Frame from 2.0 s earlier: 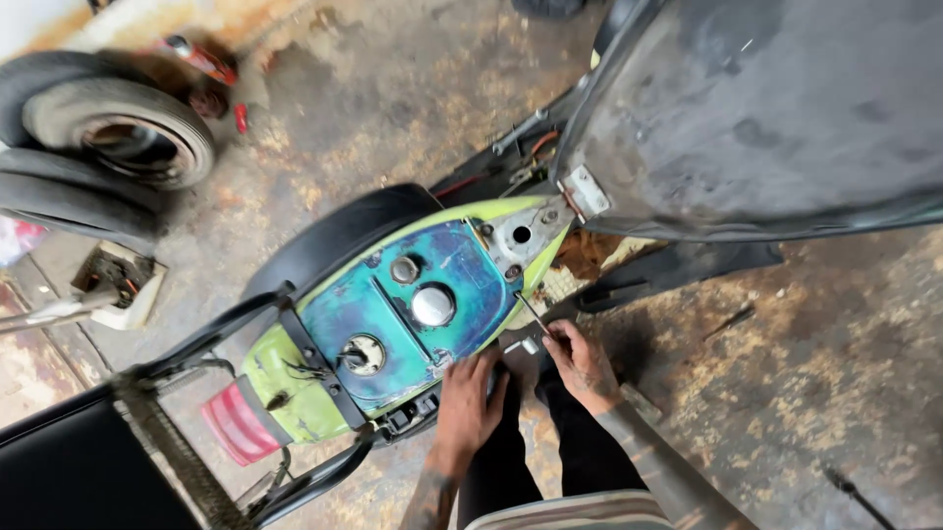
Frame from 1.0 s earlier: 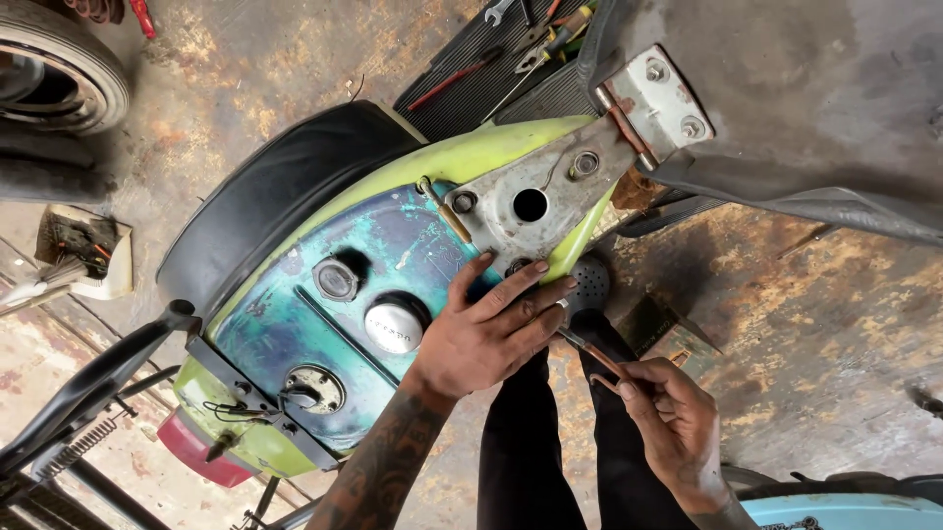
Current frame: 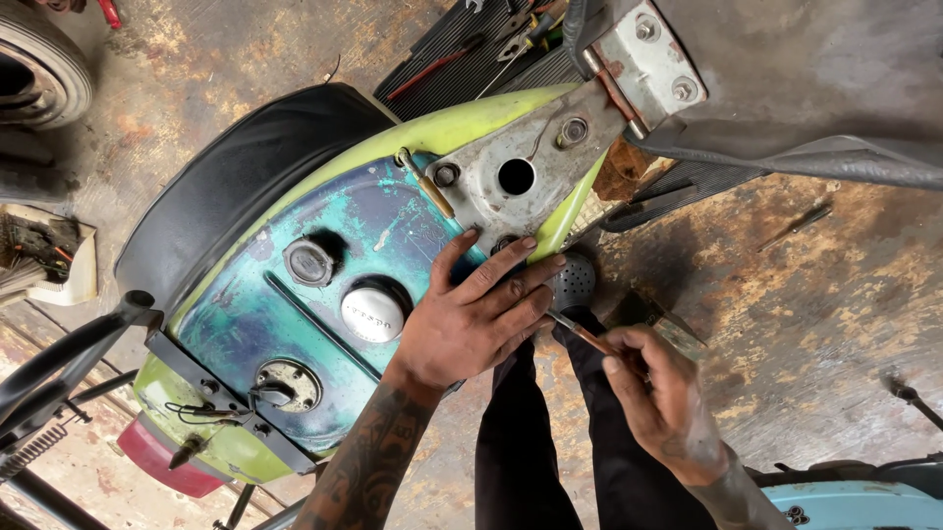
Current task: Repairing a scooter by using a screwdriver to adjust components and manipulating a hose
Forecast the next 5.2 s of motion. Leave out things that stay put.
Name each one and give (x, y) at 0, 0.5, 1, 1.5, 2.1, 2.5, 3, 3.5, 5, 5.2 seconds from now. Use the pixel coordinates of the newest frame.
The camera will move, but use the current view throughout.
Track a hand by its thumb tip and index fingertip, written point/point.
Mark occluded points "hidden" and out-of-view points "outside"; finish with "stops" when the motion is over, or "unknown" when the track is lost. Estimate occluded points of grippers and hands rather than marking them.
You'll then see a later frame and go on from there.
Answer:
reddish-brown hose with metal connector: (604, 346) (642, 297) (557, 409) (623, 283) (682, 235) (566, 369) (585, 335) (604, 279) (598, 307) (595, 289)
left hand: (549, 317)/(548, 286) (544, 302)/(555, 276) (546, 300)/(551, 284) (555, 301)/(557, 279) (547, 293)/(557, 275) (555, 301)/(568, 275) (557, 308)/(567, 291) (558, 298)/(562, 269) (566, 251)/(575, 222) (567, 257)/(573, 231)
right hand: (611, 362)/(606, 347) (589, 343)/(593, 325) (600, 342)/(578, 355) (604, 344)/(585, 353) (589, 325)/(590, 301) (620, 313)/(604, 340) (609, 323)/(619, 298) (597, 306)/(609, 287) (609, 313)/(600, 303) (607, 340)/(604, 303)

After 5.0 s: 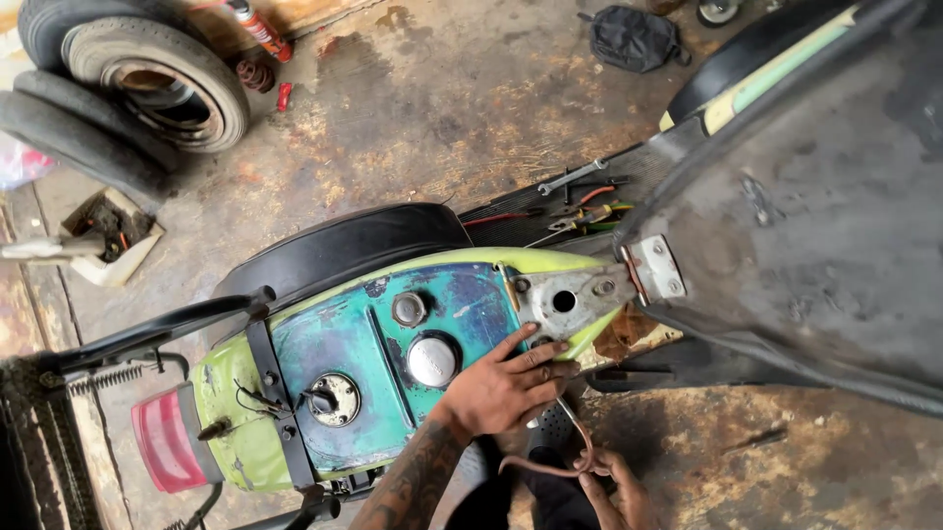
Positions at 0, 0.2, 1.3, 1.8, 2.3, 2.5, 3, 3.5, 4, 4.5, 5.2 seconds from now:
reddish-brown hose with metal connector: (578, 470) (576, 448) (582, 469) (599, 375) (609, 318) (617, 354) (639, 355) (646, 331) (643, 320) (609, 288) (617, 282)
left hand: (553, 400)/(564, 381) (553, 404)/(561, 387) (569, 388)/(583, 364) (565, 326)/(578, 289) (589, 341)/(592, 316) (575, 333)/(582, 313) (594, 304)/(596, 284) (602, 351)/(583, 329) (590, 323)/(571, 315) (573, 321)/(564, 308) (574, 321)/(566, 307)
right hand: (586, 476)/(580, 467) (577, 496)/(581, 463) (575, 491)/(571, 476) unknown

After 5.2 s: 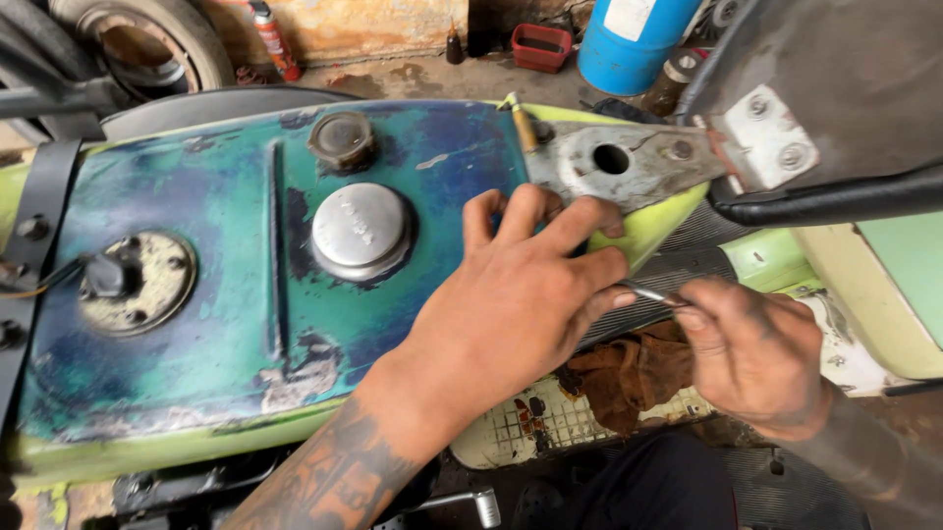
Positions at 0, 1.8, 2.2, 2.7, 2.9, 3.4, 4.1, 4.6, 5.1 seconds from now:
reddish-brown hose with metal connector: (684, 306) hidden hidden (711, 280) (744, 375) (702, 272) (736, 316) (741, 261) (748, 283)
left hand: (624, 293)/(610, 274) (763, 305)/(756, 251) (703, 265)/(686, 235) (665, 281)/(643, 255) (664, 273)/(640, 253) (641, 264)/(618, 239) (637, 262)/(640, 245) (637, 252)/(638, 230) (634, 243)/(644, 209)
right hand: (681, 309)/(682, 291) (782, 210)/(772, 235) (748, 252)/(754, 229) (712, 279)/(700, 285) (716, 272)/(705, 304) (723, 288)/(693, 301) (741, 356)/(724, 312) (701, 251)/(692, 235) (693, 223)/(688, 214)

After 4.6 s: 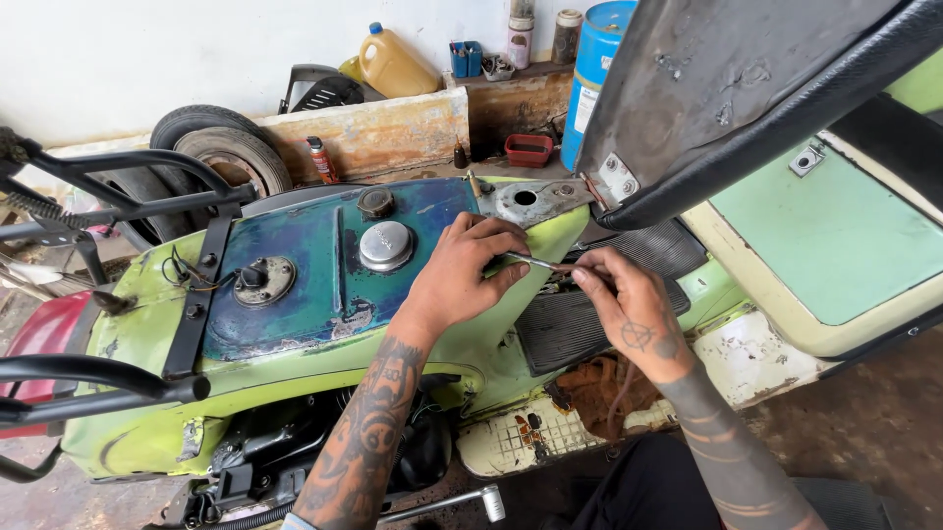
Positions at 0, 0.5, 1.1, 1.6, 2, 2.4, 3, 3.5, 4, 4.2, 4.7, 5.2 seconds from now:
reddish-brown hose with metal connector: (607, 280) (626, 300) (494, 364) (386, 376) (359, 256) (363, 258) (364, 270) (364, 266) (367, 264) stops
left hand: (526, 270)/(527, 256) (522, 263)/(525, 241) (475, 240)/(473, 250) (448, 250)/(452, 243) (494, 224)/(492, 212) (494, 232)/(484, 219) (492, 232)/(486, 221) (494, 229)/(487, 220) stops
right hand: (579, 273)/(575, 264) (581, 258)/(580, 253) (480, 322)/(486, 312) (541, 272)/(538, 264) (526, 246)/(522, 240) (521, 247)/(519, 244) (527, 246)/(526, 249) stops

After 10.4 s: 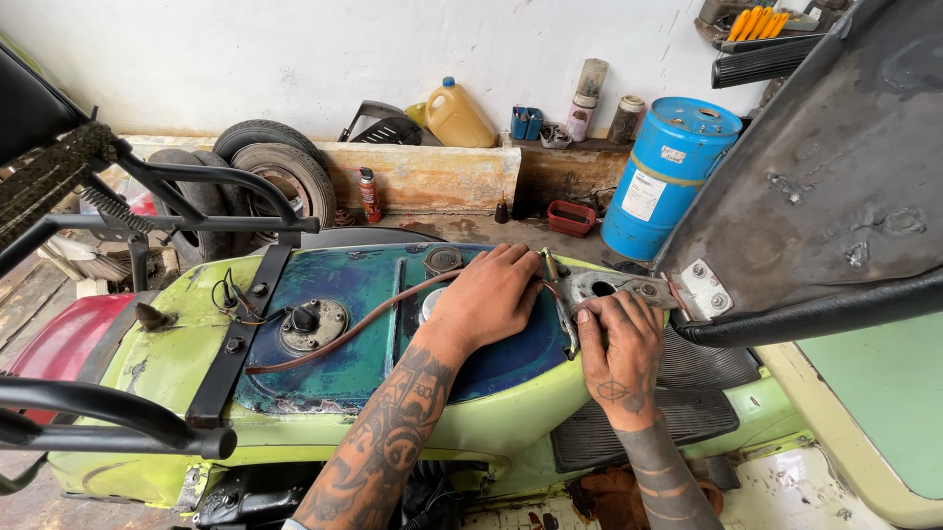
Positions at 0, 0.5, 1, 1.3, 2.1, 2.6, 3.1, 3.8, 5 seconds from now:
reddish-brown hose with metal connector: (404, 294) (394, 295) (385, 303) (355, 324) (419, 325) (385, 365) outside outside hidden
left hand: (539, 283)/(534, 276) (527, 298)/(524, 317) (515, 313)/(517, 311) (504, 358)/(500, 345) (538, 365)/(529, 371) (520, 388)/(529, 406) (421, 511)/outside outside unknown
right hand: (581, 307)/(575, 313) (585, 310)/(579, 317) (584, 310)/(579, 315) (587, 310)/(581, 317) (554, 304)/(554, 327) (538, 320)/(539, 344) (536, 304)/(546, 315) outside unknown

